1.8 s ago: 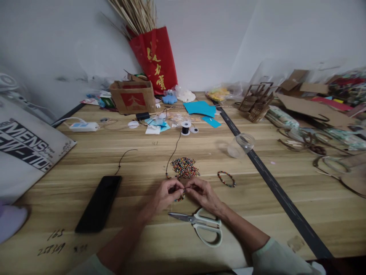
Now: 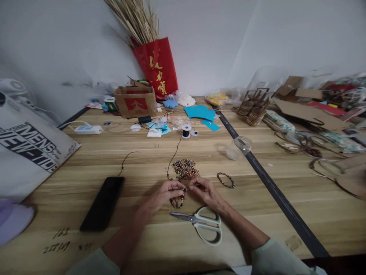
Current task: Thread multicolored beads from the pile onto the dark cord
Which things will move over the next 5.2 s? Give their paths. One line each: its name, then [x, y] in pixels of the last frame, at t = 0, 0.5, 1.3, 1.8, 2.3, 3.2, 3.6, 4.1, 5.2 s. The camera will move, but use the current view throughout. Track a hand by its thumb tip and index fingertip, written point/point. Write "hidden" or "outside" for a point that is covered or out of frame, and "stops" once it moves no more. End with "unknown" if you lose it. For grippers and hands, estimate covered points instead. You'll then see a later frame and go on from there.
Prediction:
white-handled scissors: [200, 222] [200, 222] [212, 206] [196, 191] [197, 193] stops
multicolored beaded bracelet: [177, 199] [174, 192] [170, 185] [171, 184] [171, 184] [174, 192] [174, 192] [174, 193] [166, 179]
left hand: [185, 192]/[185, 191] [181, 186]/[179, 185] [174, 177]/[174, 176] [174, 178]/[174, 175] [174, 178]/[174, 175] [179, 187]/[177, 181] [180, 187]/[178, 181] [180, 187]/[178, 181] [170, 174]/[166, 172]
right hand: [189, 187]/[190, 190] [199, 201]/[192, 194] [214, 213]/[205, 202] [197, 204]/[192, 188] [197, 209]/[193, 192] [197, 208]/[191, 193] [196, 206]/[191, 194] [194, 204]/[191, 195] [195, 197]/[191, 194]

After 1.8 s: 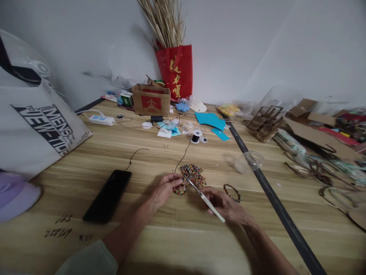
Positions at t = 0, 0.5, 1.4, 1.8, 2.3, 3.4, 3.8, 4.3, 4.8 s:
white-handled scissors: [205, 199] [205, 201] [206, 203] [206, 204] [206, 204] [203, 202] [193, 210] stops
multicolored beaded bracelet: [180, 187] [180, 187] [183, 196] [183, 196] [182, 196] [175, 181] [174, 179] [184, 190] [196, 196]
left hand: [184, 182]/[183, 179] [184, 182]/[183, 178] [189, 191]/[186, 185] [189, 192]/[186, 185] [189, 192]/[186, 185] [180, 177]/[176, 174] [179, 175]/[176, 173] [195, 198]/[190, 188] [197, 198]/[196, 190]
right hand: [205, 213]/[200, 194] [206, 217]/[201, 199] [206, 217]/[199, 200] [204, 214]/[199, 201] [203, 212]/[198, 202] [202, 204]/[198, 200] [195, 217]/[186, 206] [195, 207]/[191, 193] [200, 199]/[196, 196]

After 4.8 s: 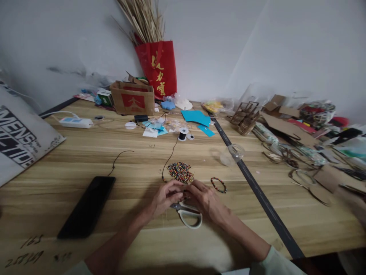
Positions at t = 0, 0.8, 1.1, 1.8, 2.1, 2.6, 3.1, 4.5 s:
multicolored beaded bracelet: [184, 194] [222, 186] [221, 186] [216, 179] [215, 179] [217, 179] hidden [224, 180]
left hand: [184, 196]/[184, 188] [179, 190]/[178, 189] [177, 187]/[177, 187] [170, 179]/[170, 180] [171, 180]/[171, 180] [171, 180]/[171, 181] [166, 177]/[166, 177] [162, 181]/[163, 184]
right hand: [189, 195]/[185, 193] [228, 185]/[227, 187] [229, 186]/[228, 187] [222, 177]/[221, 177] [221, 177]/[221, 177] [223, 178]/[222, 177] [208, 179]/[207, 180] [191, 173]/[191, 177]

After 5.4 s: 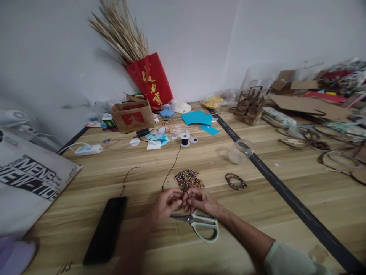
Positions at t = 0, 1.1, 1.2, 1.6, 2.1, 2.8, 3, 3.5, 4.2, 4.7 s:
white-handled scissors: [198, 222] [198, 222] [198, 222] [198, 222] [196, 227] [197, 234] stops
left hand: [182, 203]/[184, 195] [185, 208]/[184, 199] [186, 206]/[185, 198] [186, 203]/[181, 206] [171, 191]/[168, 193] [184, 197]/[180, 199] [183, 197]/[181, 198] [184, 197]/[180, 198] [184, 197]/[181, 199] [188, 201]/[184, 204]
right hand: [186, 202]/[184, 202] [185, 203]/[185, 204] [185, 204]/[184, 205] [184, 204]/[183, 202] [190, 234]/[188, 227] [187, 242]/[187, 235] [187, 242]/[187, 237] [196, 183]/[198, 188] [187, 197]/[187, 198] [187, 199]/[188, 205]

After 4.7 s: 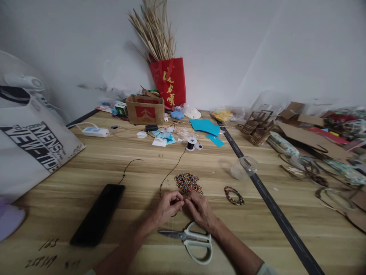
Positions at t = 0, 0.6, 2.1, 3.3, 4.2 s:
left hand: [187, 203]/[182, 205] [187, 201]/[182, 204] [173, 192]/[174, 194] [181, 197]/[181, 198] [179, 197]/[179, 198]
right hand: [187, 201]/[186, 207] [187, 200]/[185, 205] [182, 199]/[175, 196] [185, 199]/[182, 200] [184, 199]/[183, 199]

